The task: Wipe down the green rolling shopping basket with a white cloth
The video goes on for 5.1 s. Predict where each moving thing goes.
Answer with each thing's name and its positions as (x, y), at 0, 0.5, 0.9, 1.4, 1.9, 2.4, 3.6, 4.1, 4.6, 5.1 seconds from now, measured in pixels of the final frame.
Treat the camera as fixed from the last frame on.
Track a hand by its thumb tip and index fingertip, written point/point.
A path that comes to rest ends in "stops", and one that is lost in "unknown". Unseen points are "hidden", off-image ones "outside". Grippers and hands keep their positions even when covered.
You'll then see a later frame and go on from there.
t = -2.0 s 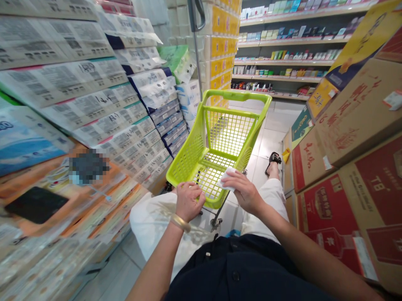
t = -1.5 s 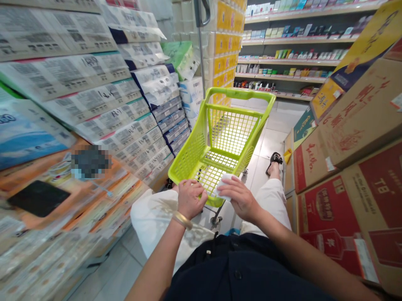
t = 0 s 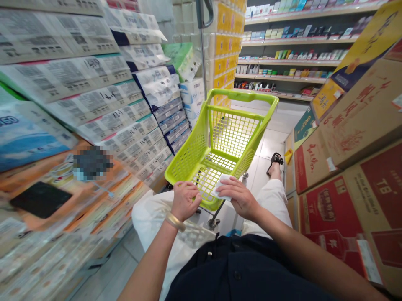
white cloth: (223, 185) (219, 185) (223, 182) (229, 176) (244, 164) (232, 173) (241, 166) (232, 173) (223, 182) (232, 172)
left hand: (200, 193)/(200, 203) (193, 195)/(194, 205) (192, 196)/(192, 206) (214, 183)/(216, 191) (222, 187)/(219, 202) (224, 197)/(224, 197) (220, 196)/(222, 200) stops
right hand: (229, 193)/(218, 196) (225, 194)/(214, 196) (227, 188)/(216, 187) (233, 183)/(222, 181) (241, 176)/(232, 174) (236, 183)/(225, 181) (240, 177)/(229, 175) (236, 182)/(225, 180) (232, 187)/(221, 186) (235, 182)/(224, 180)

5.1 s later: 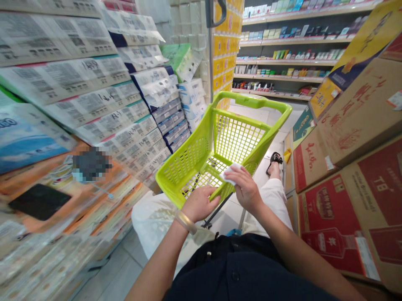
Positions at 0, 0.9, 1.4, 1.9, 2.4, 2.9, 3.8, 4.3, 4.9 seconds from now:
green rolling shopping basket: (219, 155) (218, 154) (216, 155) (212, 154) (211, 153) (211, 154) (215, 155) (217, 155) (220, 155)
white cloth: (231, 172) (237, 167) (240, 162) (225, 167) (225, 167) (238, 159) (241, 160) (251, 156) (240, 164)
left hand: (219, 197)/(219, 201) (218, 196)/(218, 202) (208, 195)/(208, 201) (216, 183)/(214, 174) (217, 183)/(212, 183) (212, 183)/(208, 184) (214, 185)/(211, 185) (217, 186)/(213, 186) (218, 187)/(214, 186)
right hand: (234, 182)/(223, 180) (238, 176)/(227, 175) (238, 171)/(228, 170) (231, 173)/(221, 171) (231, 173)/(220, 172) (240, 168)/(229, 165) (242, 169)/(230, 165) (249, 166)/(238, 161) (242, 173)/(231, 169)

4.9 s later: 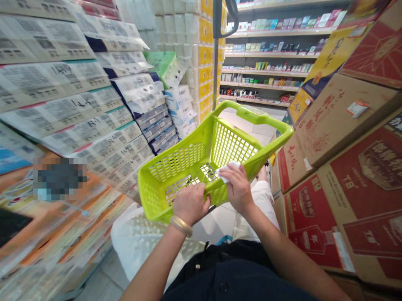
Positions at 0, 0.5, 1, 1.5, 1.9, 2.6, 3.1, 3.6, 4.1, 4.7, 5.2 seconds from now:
green rolling shopping basket: (208, 161) (209, 162) (212, 162) (213, 162) (212, 162) (213, 162) (215, 161) (217, 160) (218, 159) (220, 155) (221, 155)
white cloth: (227, 171) (222, 175) (226, 176) (228, 173) (229, 173) (251, 161) (247, 166) (239, 169) (252, 162) (261, 155) (277, 154)
left hand: (207, 194)/(203, 193) (207, 195)/(203, 193) (210, 191)/(205, 195) (209, 189)/(203, 194) (209, 189)/(203, 194) (209, 188)/(204, 193) (210, 189)/(205, 193) (210, 189)/(205, 193) (207, 183)/(201, 187) (226, 174)/(223, 158) (239, 179)/(240, 163)
right hand: (230, 179)/(218, 176) (226, 182)/(215, 180) (230, 182)/(219, 179) (233, 179)/(222, 177) (235, 179)/(223, 176) (245, 172)/(234, 167) (244, 174)/(233, 169) (241, 175)/(229, 171) (252, 168)/(241, 165) (256, 162)/(245, 159) (271, 160)/(261, 156)

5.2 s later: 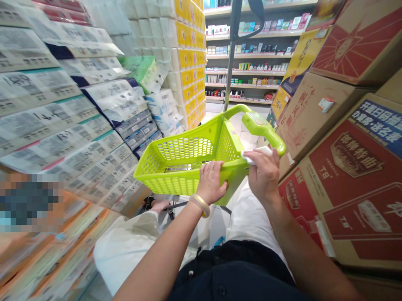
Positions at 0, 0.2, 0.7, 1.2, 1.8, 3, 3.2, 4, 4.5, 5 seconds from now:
white cloth: (256, 154) (254, 156) (273, 152) (273, 145) (269, 156) (258, 167) (236, 174) (241, 171) (230, 171) (258, 168)
left hand: (225, 181)/(224, 165) (224, 181)/(224, 166) (223, 182)/(225, 166) (227, 176)/(229, 162) (217, 166)/(214, 163) (196, 166)/(196, 172) (196, 167)/(195, 173) (196, 168)/(195, 174) (198, 168)/(197, 173) (197, 168)/(194, 176)
right hand: (251, 160)/(242, 157) (254, 162)/(243, 160) (270, 161)/(259, 155) (270, 152)/(260, 148) (264, 161)/(255, 157) (257, 172)/(249, 169) (237, 183)/(226, 181) (241, 178)/(230, 175) (232, 176)/(219, 174) (262, 170)/(255, 167)

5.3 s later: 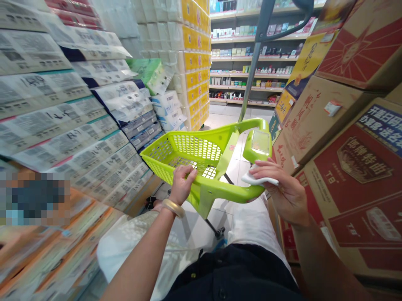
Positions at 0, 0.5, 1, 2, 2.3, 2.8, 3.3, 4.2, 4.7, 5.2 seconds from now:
green rolling shopping basket: (203, 163) (203, 162) (197, 158) (194, 155) stops
white cloth: (258, 179) (243, 174) (238, 146) (216, 143) (215, 142) (212, 142) (230, 152) (240, 160) (235, 159) (217, 161)
left hand: (195, 169)/(191, 180) (174, 158)/(184, 159) (224, 191)/(211, 183) (212, 186)/(202, 178) (208, 186)/(198, 177) (204, 186)/(196, 174) (204, 186)/(196, 175) (201, 188)/(194, 177) stops
right hand: (263, 182)/(254, 180) (254, 177)/(242, 173) (236, 152)/(227, 151) (211, 147)/(219, 152) (208, 149)/(217, 152) (208, 148)/(214, 152) (232, 160)/(221, 155) (241, 173)/(231, 166) (236, 171)/(225, 163) (221, 171)/(209, 165)

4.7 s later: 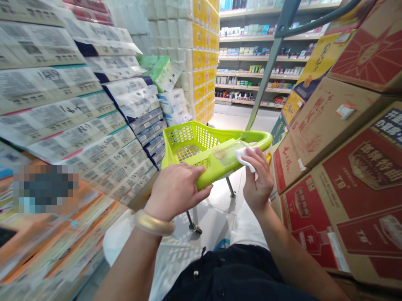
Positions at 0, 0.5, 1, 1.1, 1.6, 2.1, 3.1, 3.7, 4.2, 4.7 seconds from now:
green rolling shopping basket: (203, 151) (203, 151) (203, 151) (204, 151) (205, 152) (204, 153) (204, 152) (199, 155) (194, 153) (194, 151)
white cloth: (245, 158) (227, 159) (218, 170) (222, 170) (245, 162) (251, 161) (256, 147) (245, 160) (250, 156) (256, 153)
left hand: (211, 186)/(202, 175) (210, 185)/(202, 176) (209, 187)/(202, 179) (209, 187)/(202, 179) (209, 190)/(202, 179) (207, 190)/(200, 179) (204, 191)/(199, 180) (179, 187)/(178, 161) (224, 178)/(226, 151) (221, 169)/(217, 158)
right hand: (245, 171)/(235, 162) (231, 170)/(218, 163) (225, 177)/(213, 172) (228, 176)/(216, 173) (247, 171)/(239, 167) (255, 170)/(248, 166) (257, 150)/(249, 147) (251, 163)/(242, 160) (251, 164)/(244, 160) (254, 159)/(249, 153)

